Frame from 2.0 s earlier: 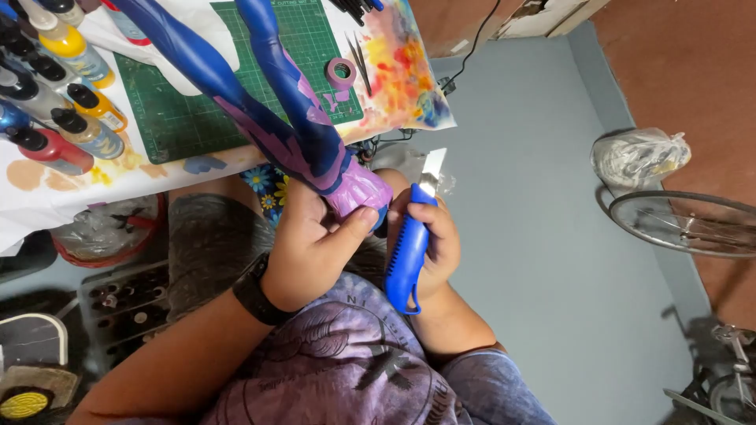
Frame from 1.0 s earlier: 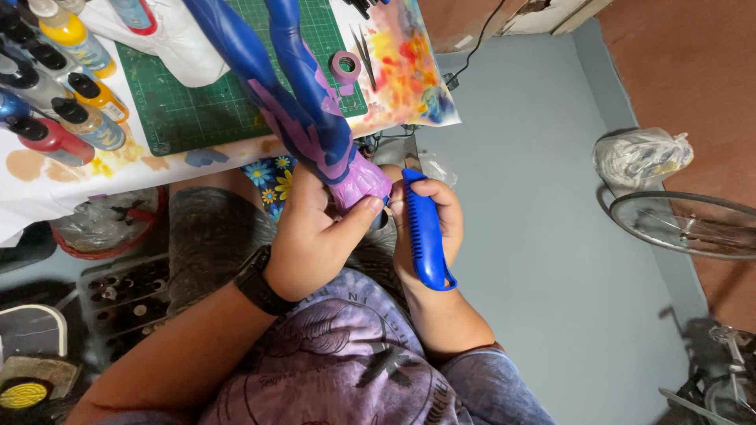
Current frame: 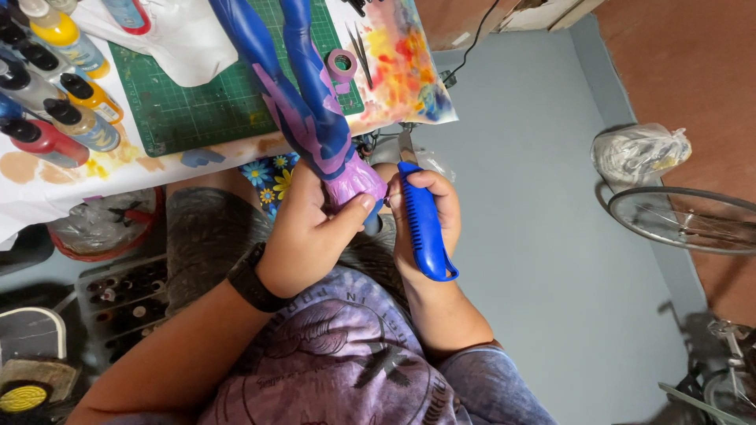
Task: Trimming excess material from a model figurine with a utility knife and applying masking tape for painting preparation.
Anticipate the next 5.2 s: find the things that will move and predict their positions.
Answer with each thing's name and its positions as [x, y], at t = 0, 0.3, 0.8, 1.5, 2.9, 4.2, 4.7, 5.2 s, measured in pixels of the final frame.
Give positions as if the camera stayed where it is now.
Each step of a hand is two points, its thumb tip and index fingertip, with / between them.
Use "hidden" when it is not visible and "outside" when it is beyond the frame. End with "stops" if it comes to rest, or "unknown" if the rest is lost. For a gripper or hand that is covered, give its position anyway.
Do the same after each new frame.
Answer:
blue figurine with purple masking tape: [326, 142] [330, 138] [339, 133] [345, 134] [355, 139] [264, 110] [268, 109] [270, 112]
blue utility knife: [422, 209] [420, 209] [417, 211] [414, 216] [402, 226] [358, 125] [372, 128] [413, 125]
left hand: [362, 197]/[340, 144] [363, 196]/[346, 150] [369, 194]/[367, 173] [364, 188]/[366, 173] [370, 222]/[353, 146] [311, 217]/[267, 117] [317, 224]/[267, 110] [314, 222]/[274, 117]
right hand: [392, 192]/[411, 181] [390, 191]/[412, 181] [384, 195]/[406, 183] [385, 202]/[403, 189] [379, 218]/[392, 211] [346, 106]/[341, 96] [357, 114]/[358, 106] [394, 102]/[415, 95]

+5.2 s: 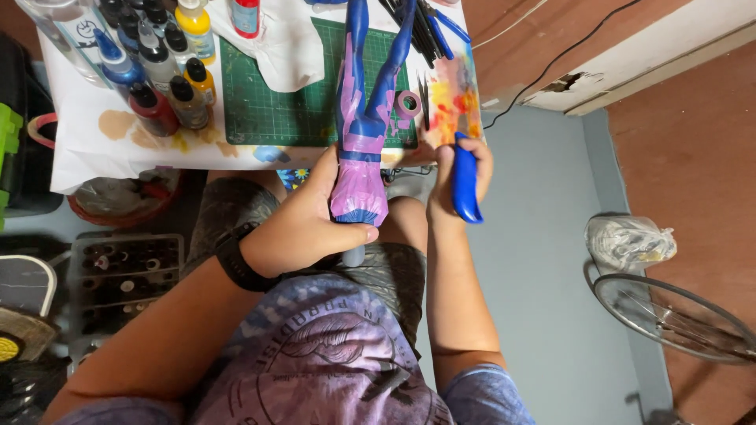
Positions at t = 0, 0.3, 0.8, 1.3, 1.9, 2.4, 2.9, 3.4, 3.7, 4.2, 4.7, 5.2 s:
blue figurine with purple masking tape: [364, 130] [379, 140] [385, 149] [388, 149] [391, 150] [391, 150] [388, 150] [390, 150] stops
blue utility knife: [465, 169] [468, 216] [440, 225] [440, 224] [440, 223] [440, 225] [437, 226] [444, 227] [440, 228] [435, 225] [433, 221] [440, 223]
left hand: [377, 233]/[361, 134] [381, 240]/[373, 140] [390, 245]/[372, 144] [393, 244]/[378, 144] [392, 247]/[386, 149] [386, 234]/[387, 153] [384, 230]/[389, 151] [380, 225]/[392, 152] [377, 223]/[391, 152] [382, 226]/[401, 160] [383, 224]/[401, 152] [384, 218]/[399, 159]
right hand: [454, 145]/[473, 144] [424, 212]/[474, 191] [397, 227]/[443, 199] [398, 232]/[441, 199] [400, 223]/[440, 199] [391, 232]/[441, 202] [397, 226]/[438, 204] [407, 226]/[445, 202] [398, 230]/[443, 202] [399, 238]/[436, 197] [399, 237]/[434, 195] [406, 241]/[437, 198]

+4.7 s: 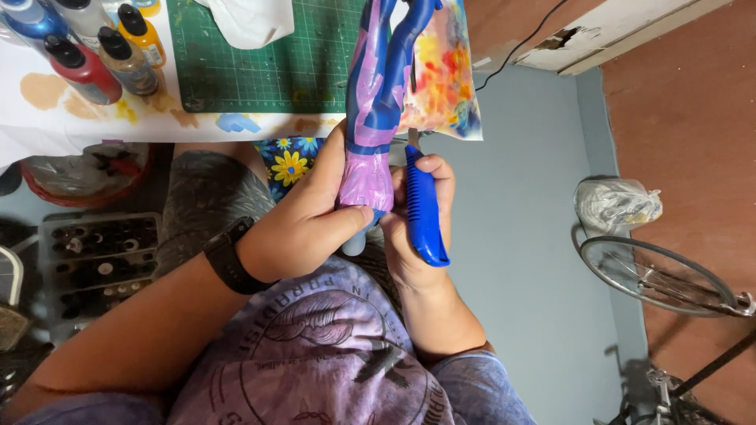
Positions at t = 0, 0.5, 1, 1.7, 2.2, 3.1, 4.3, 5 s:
left hand: [366, 204]/[384, 121] [367, 197]/[382, 129] [367, 194]/[388, 130] [369, 200]/[386, 128] [368, 193]/[370, 125] [356, 169]/[364, 127] [379, 195]/[392, 147] [373, 191]/[386, 158]

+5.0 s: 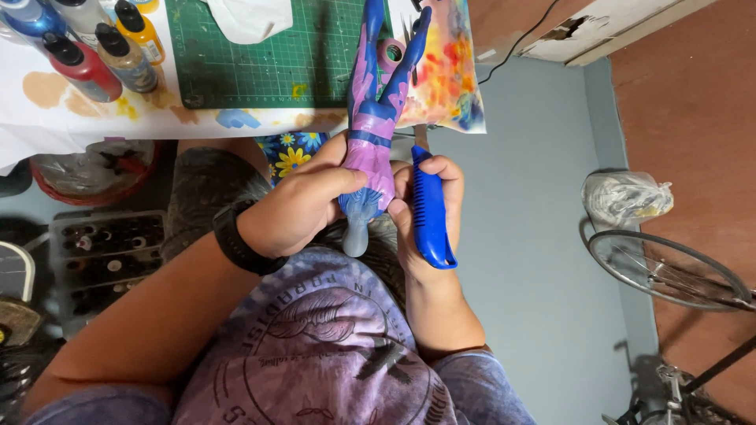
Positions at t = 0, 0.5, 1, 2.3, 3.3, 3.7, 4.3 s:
blue figurine with purple masking tape: [373, 114] [372, 115] [372, 114] [371, 110] [378, 108] [393, 120] [466, 172]
blue utility knife: [429, 198] [427, 198] [426, 199] [429, 201] [420, 219] [502, 222] [497, 201]
left hand: [372, 185]/[385, 152] [366, 182]/[382, 159] [358, 177]/[370, 163] [360, 187]/[369, 102] [363, 178]/[373, 100] [359, 176]/[385, 122] [376, 51]/[432, 141]
right hand: [387, 197]/[427, 169] [384, 196]/[424, 168] [381, 197]/[424, 169] [390, 203]/[432, 174] [433, 259]/[429, 178] [457, 224]/[518, 195] [439, 200]/[489, 188]

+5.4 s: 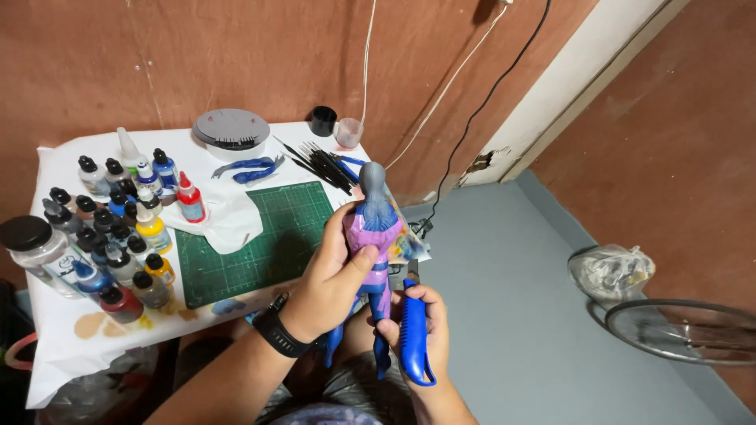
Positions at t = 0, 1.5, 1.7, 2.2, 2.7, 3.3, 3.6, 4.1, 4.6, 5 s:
blue figurine with purple masking tape: [373, 277] [387, 260] [387, 260] [386, 258] [382, 262] [377, 264] [373, 267] [370, 269] [293, 273] [263, 276]
blue utility knife: [413, 321] [409, 327] [409, 327] [406, 325] [404, 324] [403, 326] [402, 326] [402, 326] [381, 304] [394, 234]
left hand: [370, 247]/[364, 200] [373, 249]/[373, 216] [373, 250]/[374, 216] [373, 249]/[373, 213] [360, 245]/[361, 210] [351, 247]/[359, 217] [348, 241]/[357, 221] [335, 240]/[353, 216] [284, 260]/[269, 239] [276, 252]/[255, 234]
right hand: [381, 327]/[409, 296] [375, 335]/[404, 303] [375, 336]/[404, 303] [375, 333]/[402, 302] [373, 326]/[401, 299] [372, 325]/[399, 301] [370, 325]/[399, 300] [370, 327]/[397, 301] [356, 316]/[382, 278] [398, 232]/[389, 210]

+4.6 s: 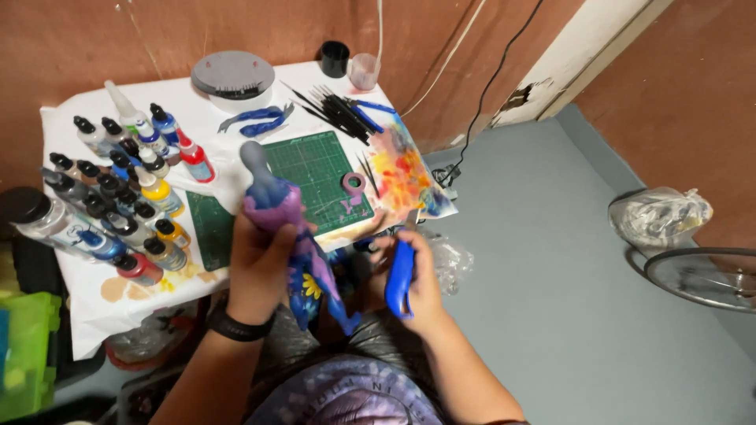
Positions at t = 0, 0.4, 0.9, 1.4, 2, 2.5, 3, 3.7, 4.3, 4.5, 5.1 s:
blue figurine with purple masking tape: [295, 246] [267, 246] [262, 211] [261, 201] [261, 182] stops
blue utility knife: [402, 266] [417, 188] [388, 161] [401, 176] [416, 203] [409, 208] [386, 182] [384, 185] [384, 182] [391, 181] [409, 160]
left hand: [295, 222]/[278, 200] [287, 213]/[266, 193] [297, 185]/[283, 171] [298, 178]/[278, 168] [311, 175]/[314, 174] [325, 169]/[331, 164] [317, 226]/[319, 235] [319, 225]/[321, 235] [318, 224]/[321, 233] [316, 226]/[321, 235] [313, 210]/[313, 216]
right hand: [375, 278]/[402, 237] [421, 186]/[411, 161] [390, 170]/[389, 149] [401, 180]/[407, 153] [443, 215]/[419, 193] [417, 220]/[420, 203] [396, 186]/[389, 175] [394, 187]/[384, 181] [394, 183]/[384, 177] [404, 182]/[394, 176] [418, 172]/[418, 161]

